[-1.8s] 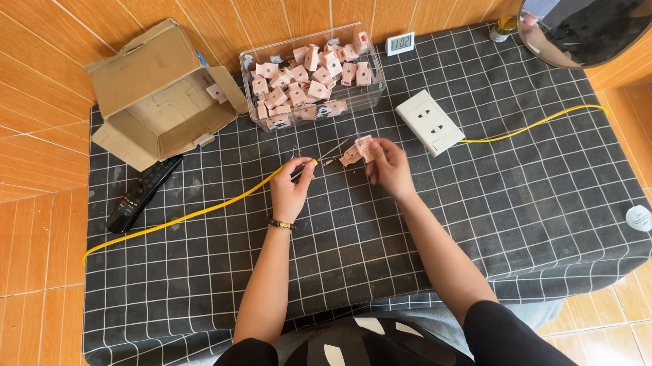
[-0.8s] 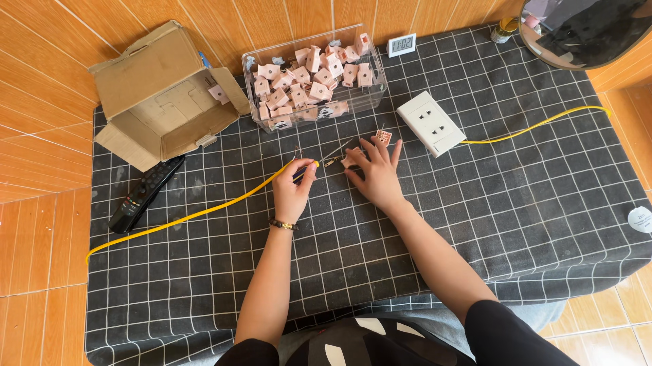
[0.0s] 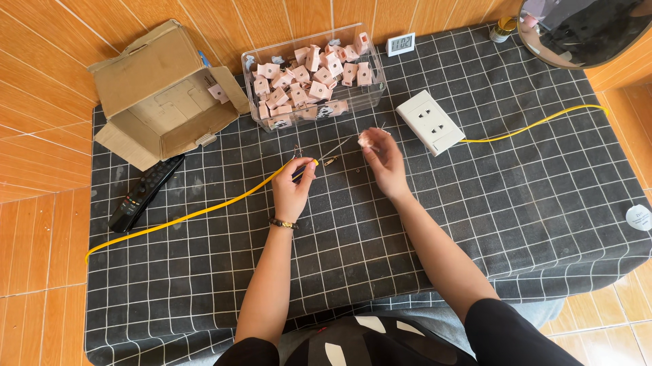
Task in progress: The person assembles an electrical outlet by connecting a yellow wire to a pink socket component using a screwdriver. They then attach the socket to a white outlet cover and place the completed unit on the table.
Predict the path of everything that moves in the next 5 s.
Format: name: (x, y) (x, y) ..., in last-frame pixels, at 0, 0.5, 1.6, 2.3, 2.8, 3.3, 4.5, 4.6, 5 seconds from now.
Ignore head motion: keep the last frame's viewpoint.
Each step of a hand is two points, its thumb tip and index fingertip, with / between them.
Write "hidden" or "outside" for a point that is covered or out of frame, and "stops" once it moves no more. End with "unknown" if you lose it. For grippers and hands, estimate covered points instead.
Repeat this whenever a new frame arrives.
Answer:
yellow-handled screwdriver: (316, 163) (316, 162) (316, 163) (316, 162) (315, 162) (317, 165) (325, 173) stops
pink plug casing half: (390, 133) (403, 128) stops
pink plug casing half: (365, 140) (381, 135) stops
metal plug pin: (331, 161) (331, 161) (331, 161) (338, 161) (344, 162) (366, 147) (368, 160) (367, 160) (367, 154)
left hand: (314, 160)/(315, 157) (314, 161)/(314, 158) (314, 160)/(315, 158) (315, 161)/(315, 158) (313, 161)/(314, 158) (313, 165)/(314, 161) (324, 175)/(326, 169) (323, 175)/(326, 169) (318, 172)/(326, 169)
right hand: (362, 145)/(368, 123) (377, 143)/(376, 127) (337, 188)/(330, 167) (344, 174)/(336, 168) (346, 167)/(343, 162) (367, 144)/(363, 139) (370, 143)/(370, 148) (370, 144)/(369, 147) (367, 144)/(363, 144)

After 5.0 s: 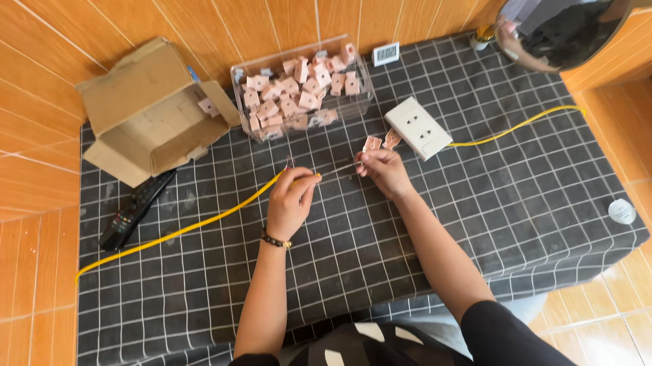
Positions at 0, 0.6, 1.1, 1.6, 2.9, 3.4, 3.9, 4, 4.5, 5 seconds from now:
yellow-handled screwdriver: (318, 177) (315, 177) (312, 181) (314, 179) (291, 166) (253, 165) stops
pink plug casing half: (391, 139) (391, 139) (391, 139) (391, 139) (391, 139) (391, 139) (367, 138) (352, 147) (354, 149) (357, 150)
pink plug casing half: (372, 144) (372, 144) (372, 144) (372, 144) (372, 144) (372, 144) (348, 156) (340, 168) (349, 165) (349, 165)
metal plug pin: (360, 161) (356, 161) (355, 163) (356, 162) (357, 163) hidden hidden hidden hidden (354, 178)
left hand: (312, 181)/(320, 178) (310, 180)/(315, 172) (301, 172)/(310, 175) (316, 184)/(313, 167) (286, 165)/(291, 161) (258, 163)/(251, 151) stops
right hand: (358, 151)/(355, 151) (357, 155)/(354, 154) (353, 158)/(350, 158) (354, 158)/(352, 157) (356, 165)/(358, 162) (330, 188)/(330, 185) (354, 163)/(352, 150) (347, 168)/(342, 161) (351, 167)/(347, 154) (374, 149)/(373, 141)

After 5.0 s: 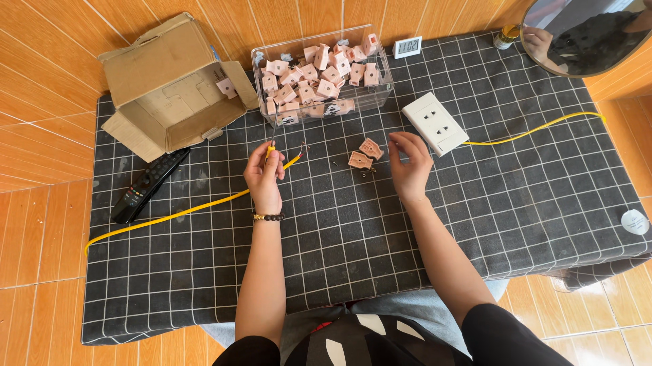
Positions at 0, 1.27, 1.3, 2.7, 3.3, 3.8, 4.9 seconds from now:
yellow-handled screwdriver: (271, 148) (277, 149) (277, 149) (335, 171) (340, 172) (338, 172) (334, 171)
metal plug pin: hidden (390, 138) (390, 138) (386, 150) (384, 154) (381, 156) (378, 159)
left hand: (275, 148)/(272, 138) (281, 147)/(278, 137) (281, 147)/(279, 136) (334, 174)/(340, 163) (335, 174)/(343, 166) (334, 176)/(342, 167) (333, 173)/(336, 162)
right hand: (391, 141)/(390, 133) (389, 138)/(392, 123) (388, 137)/(392, 123) (388, 139)/(386, 140) (382, 146)/(382, 150) (377, 152)/(379, 156) (372, 152)/(376, 156)

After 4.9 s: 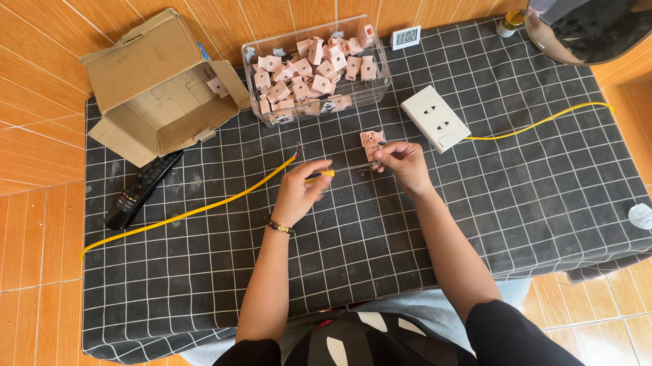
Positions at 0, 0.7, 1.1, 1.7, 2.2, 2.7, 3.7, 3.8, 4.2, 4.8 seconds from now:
yellow-handled screwdriver: (329, 173) (327, 174) (329, 172) (329, 176) (358, 195) stops
yellow wire with stripped end: (194, 212) (194, 212) (194, 212) (194, 212) (194, 212) (192, 213) (212, 217) (212, 217) (213, 215) (225, 209)
metal plug pin: (375, 159) (375, 158) (375, 158) (376, 157) (385, 141) (377, 154) (360, 165) (359, 166) (359, 167) (377, 149)
left hand: (329, 175)/(331, 163) (329, 175)/(329, 162) (328, 176)/(329, 158) (322, 167)/(332, 170) (360, 198)/(362, 190) (297, 161)/(287, 144) (347, 182)/(353, 175) (348, 182)/(353, 176) (347, 184)/(355, 177) (357, 204)/(347, 192)
right hand: (369, 151)/(373, 156) (368, 149)/(370, 154) (369, 147)/(371, 152) (369, 144)/(370, 149) (387, 130)/(383, 130) (375, 140)/(371, 138) (362, 158)/(358, 152) (360, 160)/(355, 154) (360, 159)/(356, 155) (381, 137)/(377, 134)

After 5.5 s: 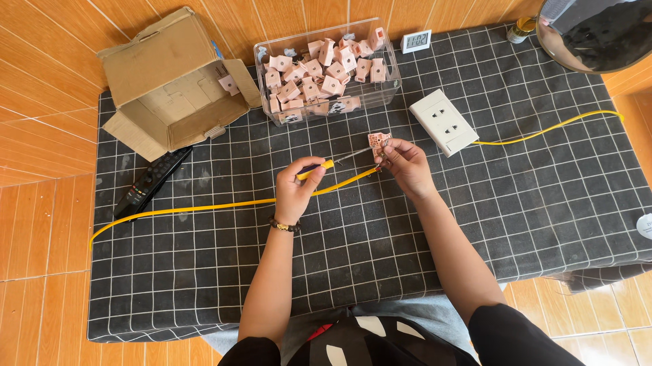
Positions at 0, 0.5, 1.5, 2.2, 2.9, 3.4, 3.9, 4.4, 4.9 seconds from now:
metal plug pin: (383, 158) (379, 158) (372, 164) stops
right hand: (384, 145)/(381, 141) (381, 148)/(378, 146) (373, 152)/(372, 149) stops

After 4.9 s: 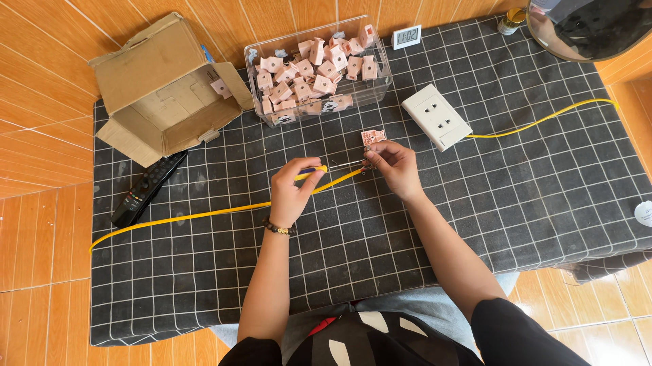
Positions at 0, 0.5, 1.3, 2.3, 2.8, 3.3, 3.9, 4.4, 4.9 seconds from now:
yellow-handled screwdriver: (323, 169) (325, 171) (330, 194) (332, 195) (333, 197) (334, 198) (336, 196) stops
metal plug pin: hidden hidden hidden hidden (378, 143) (385, 157) (379, 143) (387, 143) (371, 149)
metal plug pin: (365, 160) (365, 161) (369, 158) (364, 144) (365, 145) (368, 148) (367, 145) (373, 149) (367, 149)
left hand: (321, 171)/(321, 160) (320, 168)/(326, 159) (343, 184)/(344, 176) stops
right hand: (363, 150)/(363, 145) (362, 151)/(361, 149) (372, 140)/(368, 138) (368, 171)/(368, 167) (380, 143)/(378, 133) (382, 148)/(384, 151) (382, 140)/(377, 135) (380, 139)/(380, 137) (375, 145)/(372, 142)

